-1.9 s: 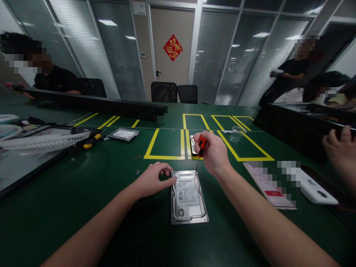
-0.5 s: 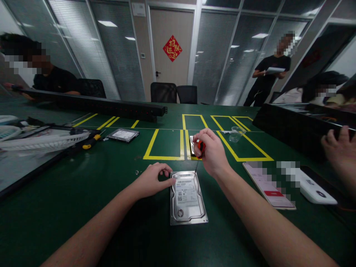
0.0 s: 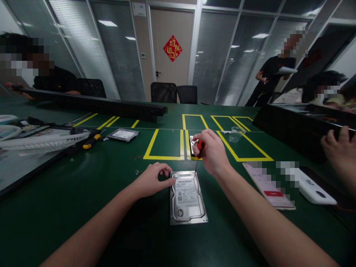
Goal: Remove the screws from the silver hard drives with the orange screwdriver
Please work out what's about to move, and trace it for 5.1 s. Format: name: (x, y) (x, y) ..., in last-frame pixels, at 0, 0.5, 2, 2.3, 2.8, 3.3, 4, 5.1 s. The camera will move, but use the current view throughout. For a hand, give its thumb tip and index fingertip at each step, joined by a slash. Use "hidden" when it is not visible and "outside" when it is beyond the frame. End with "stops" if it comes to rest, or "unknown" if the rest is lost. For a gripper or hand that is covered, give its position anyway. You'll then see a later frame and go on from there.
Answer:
right hand: (197, 135)/(199, 139) (198, 136)/(199, 139) (198, 136)/(196, 140) (203, 131)/(198, 141) (198, 134)/(196, 139) (196, 136)/(197, 140) (202, 132)/(194, 140) (201, 134)/(196, 140)

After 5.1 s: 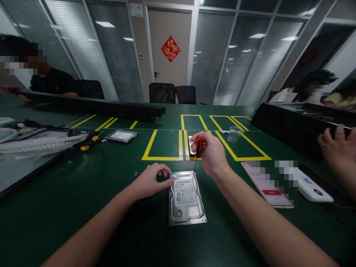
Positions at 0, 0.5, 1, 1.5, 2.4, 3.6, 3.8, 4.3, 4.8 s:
orange screwdriver: (199, 148) (198, 147) (199, 146) (200, 145) (198, 146) (206, 165) (205, 225) (201, 230) (200, 217)
silver hard drive: (186, 197) (186, 197) (186, 197) (186, 197) (186, 197) (186, 197) (185, 197) (185, 192) (186, 185)
left hand: (175, 181)/(172, 176) (175, 181)/(172, 176) (175, 181)/(171, 176) (175, 181)/(172, 176) (174, 181)/(171, 176) (165, 163)/(163, 169) (143, 161)/(140, 163) (142, 172)/(139, 173) (140, 171)/(138, 174)
right hand: (199, 134)/(193, 140) (200, 134)/(193, 141) (200, 133)/(193, 141) (201, 133)/(193, 141) (198, 133)/(193, 140) (181, 167)/(185, 170) (190, 226)/(183, 200) (194, 219)/(183, 203) (194, 209)/(184, 196)

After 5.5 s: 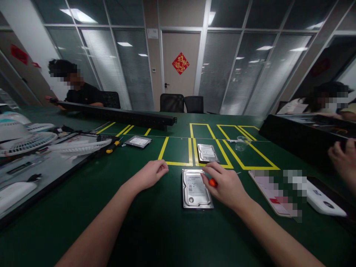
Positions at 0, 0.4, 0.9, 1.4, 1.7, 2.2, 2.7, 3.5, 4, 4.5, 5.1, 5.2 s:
orange screwdriver: (213, 182) (217, 188) stops
left hand: (169, 170)/(168, 172) (186, 185)/(184, 185) (179, 204)/(178, 196) (181, 202)/(182, 200) (180, 198)/(182, 199) (181, 194)/(182, 194) (186, 186)/(184, 187) (185, 185)/(187, 187) (184, 185)/(187, 188) (185, 185)/(185, 187) stops
right hand: (204, 177)/(202, 172) (208, 181)/(207, 180) stops

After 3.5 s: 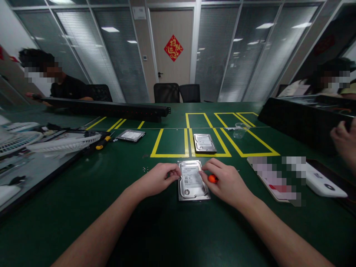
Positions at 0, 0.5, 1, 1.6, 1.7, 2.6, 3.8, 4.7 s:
orange screwdriver: (212, 179) (213, 179) (213, 179) (213, 178) (213, 179) (190, 150) (184, 152) (177, 159)
right hand: (203, 173)/(202, 173) (203, 173)/(202, 173) (203, 173)/(202, 173) (203, 174)/(202, 174) (203, 173)/(202, 173) (186, 133)/(186, 148) (184, 137)/(181, 152) (170, 145)/(176, 147)

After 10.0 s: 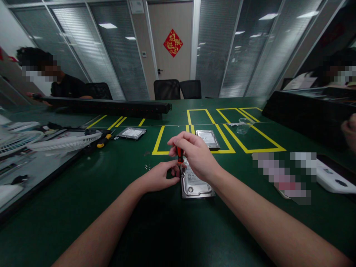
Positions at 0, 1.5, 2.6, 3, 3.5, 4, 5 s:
orange screwdriver: (180, 154) (180, 155) (181, 155) (179, 155) (179, 156) (181, 154) (220, 161)
left hand: (180, 179)/(180, 176) (179, 179)/(180, 176) (179, 179)/(179, 176) (179, 179)/(179, 176) (179, 179)/(179, 176) (179, 179)/(179, 176) (149, 164)/(148, 165)
right hand: (173, 140)/(174, 145) (174, 139)/(175, 146) (168, 144)/(178, 143) (172, 140)/(173, 146) (172, 142)/(175, 145) (167, 144)/(176, 146) (210, 157)/(216, 165)

